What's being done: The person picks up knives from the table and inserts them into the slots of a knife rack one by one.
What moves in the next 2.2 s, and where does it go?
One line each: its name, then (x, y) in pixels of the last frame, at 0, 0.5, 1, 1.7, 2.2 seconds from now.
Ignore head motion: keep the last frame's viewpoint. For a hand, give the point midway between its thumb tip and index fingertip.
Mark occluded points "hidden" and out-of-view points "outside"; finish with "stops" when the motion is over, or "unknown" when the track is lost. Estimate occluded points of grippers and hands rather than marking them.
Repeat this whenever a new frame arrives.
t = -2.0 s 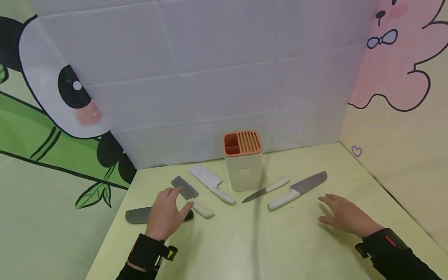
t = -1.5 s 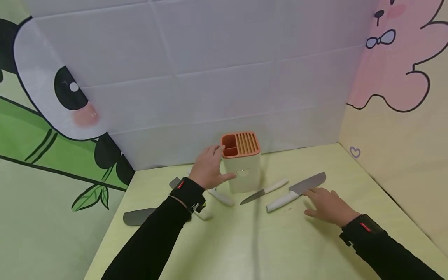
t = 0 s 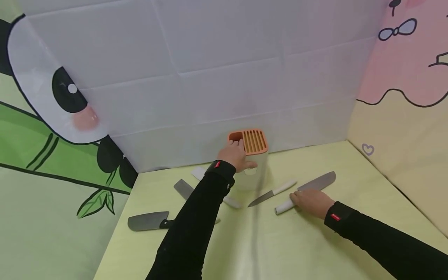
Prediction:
large steel-bladed knife with white handle: (305, 190) (306, 190) (312, 181) (315, 141) (301, 108)
right hand: (293, 200) (293, 200) (302, 187) (304, 146) (292, 112)

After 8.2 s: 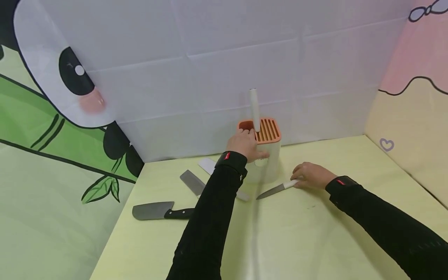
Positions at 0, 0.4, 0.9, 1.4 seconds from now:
small paring knife with white handle: (283, 186) (285, 186) (296, 183) (303, 174)
right hand: (286, 183) (288, 184) (300, 180) (306, 173)

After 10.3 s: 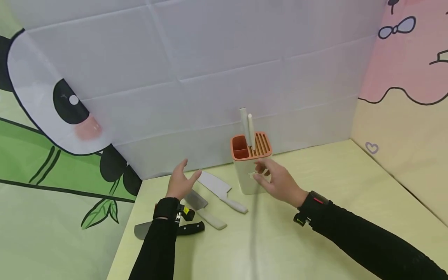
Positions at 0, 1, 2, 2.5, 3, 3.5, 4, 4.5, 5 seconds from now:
all-white cleaver: (220, 191) (219, 195) (221, 197) (222, 202) (224, 202) (224, 205) (234, 205) (245, 194) (257, 187)
left hand: (188, 164) (198, 199) (202, 200) (203, 200) (201, 197) (188, 195) (187, 197) (195, 196) (208, 201)
right hand: (248, 169) (232, 211) (233, 217) (234, 222) (237, 221) (246, 225) (262, 213) (277, 191) (279, 179)

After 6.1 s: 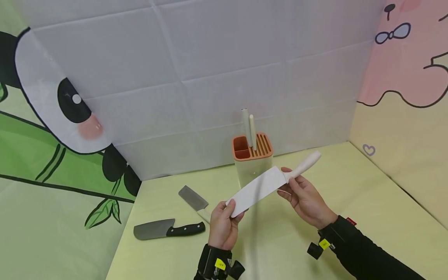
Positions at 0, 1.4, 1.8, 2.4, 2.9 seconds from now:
all-white cleaver: (274, 180) (309, 125) (297, 100) (274, 99) (269, 103)
left hand: (228, 201) (234, 155) (245, 148) (252, 151) (252, 150)
right hand: (279, 174) (306, 118) (290, 96) (267, 93) (262, 98)

